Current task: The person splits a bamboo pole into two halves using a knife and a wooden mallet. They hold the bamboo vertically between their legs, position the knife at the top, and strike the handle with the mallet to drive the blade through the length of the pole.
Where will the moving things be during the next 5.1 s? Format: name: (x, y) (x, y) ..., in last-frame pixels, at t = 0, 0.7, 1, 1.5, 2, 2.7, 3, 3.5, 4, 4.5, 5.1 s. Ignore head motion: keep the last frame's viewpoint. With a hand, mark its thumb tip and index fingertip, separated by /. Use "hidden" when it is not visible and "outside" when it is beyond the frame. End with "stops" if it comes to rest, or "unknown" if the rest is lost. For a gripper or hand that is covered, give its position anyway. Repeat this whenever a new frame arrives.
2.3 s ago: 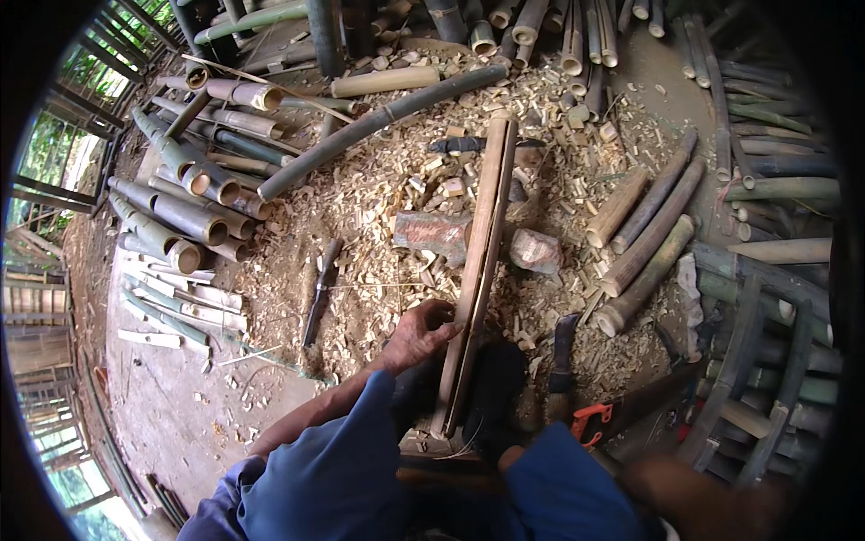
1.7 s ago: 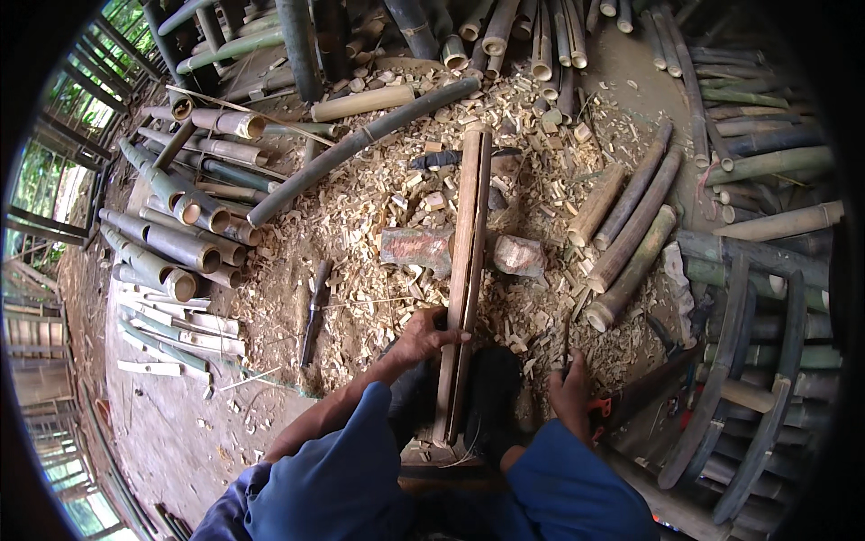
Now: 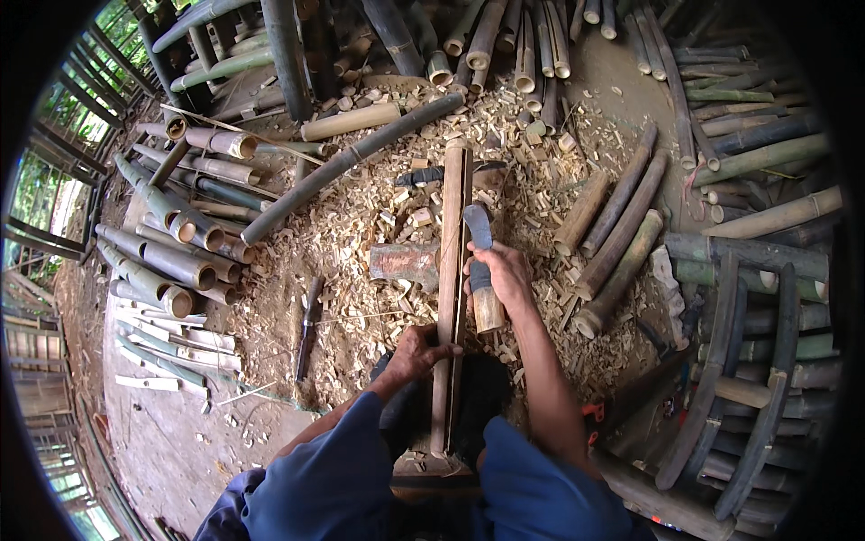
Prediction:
curved knife with a wooden handle: (481, 268) (483, 210) (502, 231) (472, 339) (464, 339) (468, 292) (467, 268) (473, 204) (489, 361) (486, 381) (470, 336)
left hand: (459, 350)/(452, 338) (458, 352)/(452, 342) (458, 352)/(455, 338) (461, 350)/(450, 325) (458, 351)/(443, 337) (460, 351)/(441, 341) (463, 352)/(442, 338) (461, 352)/(445, 338) (458, 350)/(454, 328) (458, 368)/(445, 347) (456, 366)/(443, 348)
right hand: (477, 248)/(470, 251) (478, 183)/(473, 185) (506, 211)/(490, 211) (467, 352)/(479, 314) (459, 358)/(474, 321) (456, 294)/(475, 265) (456, 251)/(472, 230) (464, 186)/(474, 174) (480, 360)/(477, 353) (473, 388)/(480, 369) (457, 331)/(464, 333)

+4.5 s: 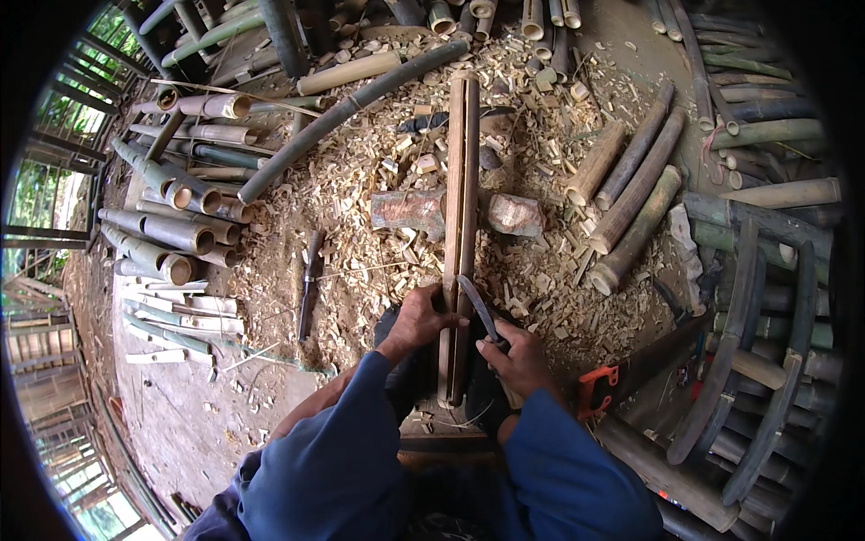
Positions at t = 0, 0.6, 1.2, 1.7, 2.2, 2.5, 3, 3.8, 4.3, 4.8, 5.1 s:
curved knife with a wooden handle: (495, 337) (477, 288) (484, 218) (478, 171) (481, 179) (477, 152) (518, 226) (490, 313) (494, 208) (492, 176) (486, 142)
left hand: (465, 323)/(452, 301) (464, 321)/(450, 302) (469, 325)/(448, 306) (468, 326)/(448, 307) (470, 328)/(448, 311) (469, 328)/(448, 310) (472, 316)/(463, 288) (472, 305)/(440, 289) (474, 314)/(441, 295) stops
right hand: (481, 345)/(488, 324) (464, 283)/(471, 285) (470, 209)/(474, 217) (467, 159)/(467, 163) (470, 168)/(470, 170) (467, 136)/(468, 139) (502, 210)/(500, 194) (479, 301)/(477, 291) (484, 187)/(482, 188) (484, 159)/(480, 162) (481, 126)/(479, 129)

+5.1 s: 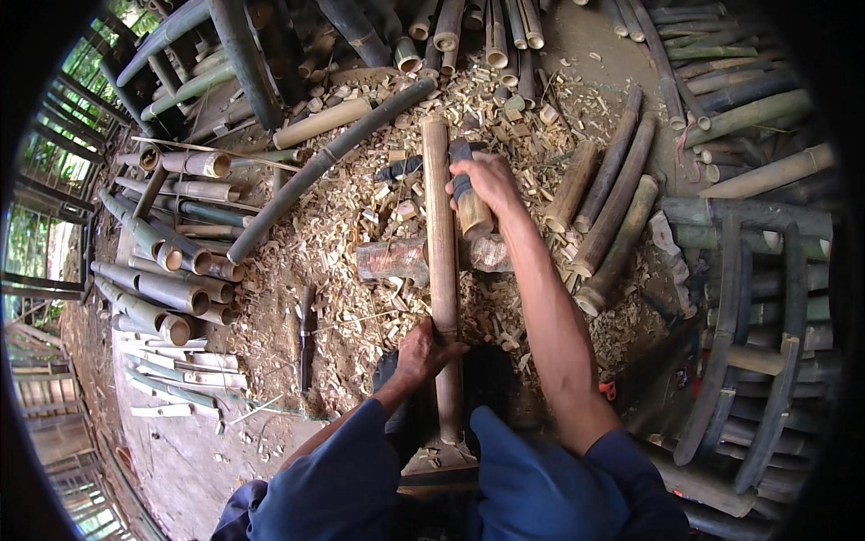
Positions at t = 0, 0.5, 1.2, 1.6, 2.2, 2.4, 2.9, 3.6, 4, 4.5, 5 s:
tan bamboo pole with a lengthwise slot: (443, 277) (453, 270) (446, 270) (446, 267) (449, 268) (451, 271) (443, 269) (448, 268) (453, 265) (446, 272) (429, 153)
curved knife with a wooden handle: (464, 185) (496, 252) (490, 386) (481, 370) (490, 383) (491, 383) (482, 365) (476, 327) (476, 277) (541, 337) (586, 360)
left hand: (464, 350)/(435, 335) (461, 341)/(450, 310) (463, 361)/(444, 337) (466, 361)/(443, 346) (471, 360)/(444, 334) (475, 357)/(440, 335) (471, 358)/(434, 336) (458, 366)/(453, 338) (461, 367)/(454, 336) (453, 333)/(447, 313) (465, 287)/(438, 223)
right hand: (457, 170)/(456, 173) (480, 256)/(478, 225) (480, 402)/(488, 363) (469, 382)/(476, 352) (479, 384)/(478, 373) (481, 385)/(476, 374) (473, 355)/(470, 353) (466, 332)/(472, 329) (461, 282)/(464, 274) (546, 318)/(532, 310) (589, 350)/(578, 336)

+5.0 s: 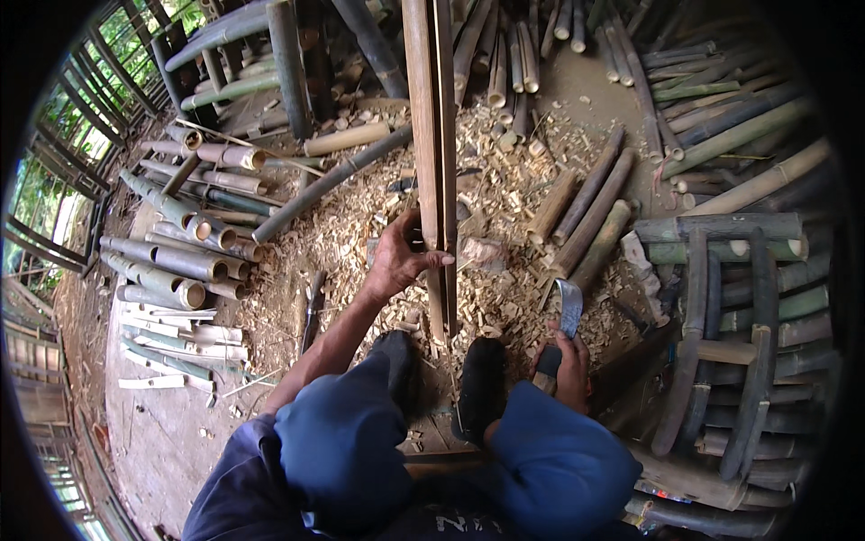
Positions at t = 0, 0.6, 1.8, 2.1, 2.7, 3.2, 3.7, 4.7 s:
tan bamboo pole with a lengthwise slot: (435, 162) (488, 35) (466, 164) (443, 169) (442, 220) (432, 190) (435, 178) (427, 157)
curved knife with a wooden handle: (558, 344) (596, 359) (623, 376) (651, 362) (653, 443) (576, 261) (533, 272) (464, 319)
left hand: (455, 261)/(437, 217) (530, 52)/(489, 3) (458, 280)/(445, 238) (446, 251)/(431, 171) outside outside outside outside
right hand: (561, 333)/(551, 324) (578, 360)/(577, 352) (604, 378)/(615, 362) (664, 361)/(649, 341) (688, 411)/(653, 347) (595, 166)/(539, 154) (533, 215)/(500, 212) (463, 302)/(452, 299)

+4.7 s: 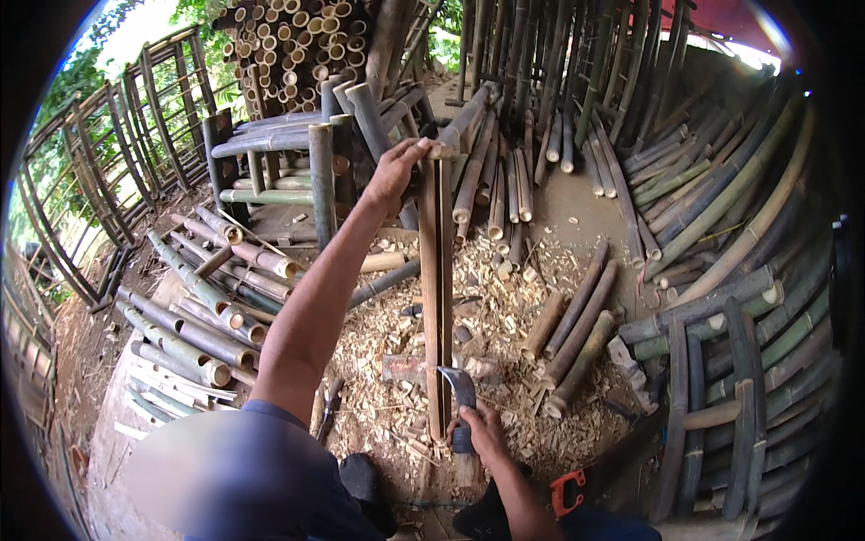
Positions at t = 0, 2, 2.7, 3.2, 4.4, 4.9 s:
tan bamboo pole with a lengthwise slot: (437, 291) (454, 304) (456, 308) (450, 311) (440, 298) (441, 295)
curved knife with a wooden handle: (464, 422) (513, 259) (519, 243) (497, 273) (463, 379) (453, 427)
left hand: (427, 139)/(437, 144) (452, 147)/(459, 149) (462, 153)/(463, 153) (456, 149)/(454, 150) (431, 128)/(437, 138) (429, 128)/(435, 130)
right hand: (463, 407)/(454, 406) (528, 287)/(518, 231) (534, 264)/(516, 205) (521, 294)/(500, 242) (478, 391)/(465, 356) (469, 439)/(457, 406)

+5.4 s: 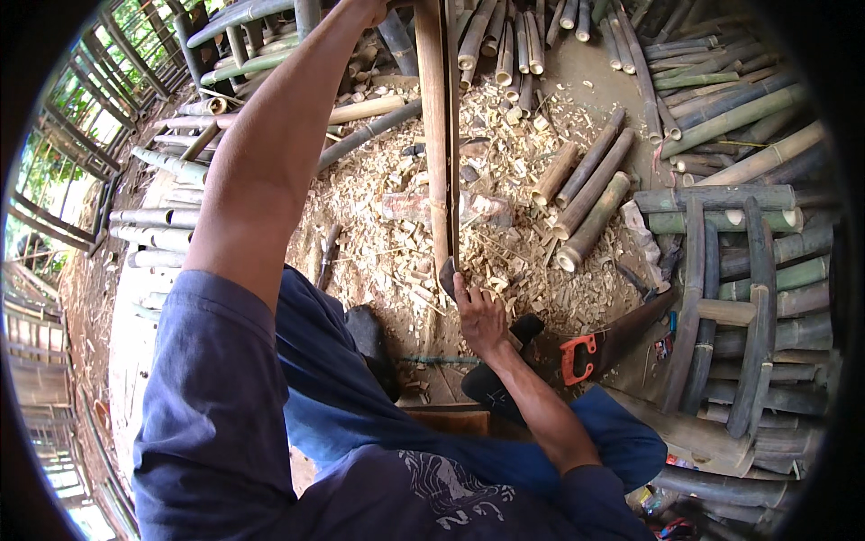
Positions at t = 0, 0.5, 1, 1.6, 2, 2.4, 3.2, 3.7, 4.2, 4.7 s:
tan bamboo pole with a lengthwise slot: (439, 122) (416, 131) (419, 134) (445, 130) (455, 111) (402, 157) (356, 130) stops
curved knife with a wooden handle: (457, 292) (450, 306) (460, 320) (569, 288) (648, 298) (560, 309) (533, 301) stops
whole brown bamboo pole: (597, 184) (597, 184) (597, 184) (597, 184) (597, 184) (597, 184) (597, 184) (609, 180) (458, 180) (460, 206)
left hand: outside outside outside outside (456, 226)/(436, 168) (412, 199)/(398, 186) (345, 151)/(340, 123) (433, 256)/(436, 236) (474, 195)/(461, 189) (422, 219)/(412, 186)
right hand: (469, 306)/(462, 272) (463, 320)/(457, 290) (464, 330)/(459, 302) (559, 296)/(548, 272) (636, 301)/(629, 270) (555, 317)/(560, 289) (564, 247)/(588, 231) (573, 207)/(576, 215) (453, 324)/(457, 290) (442, 270)/(452, 247)

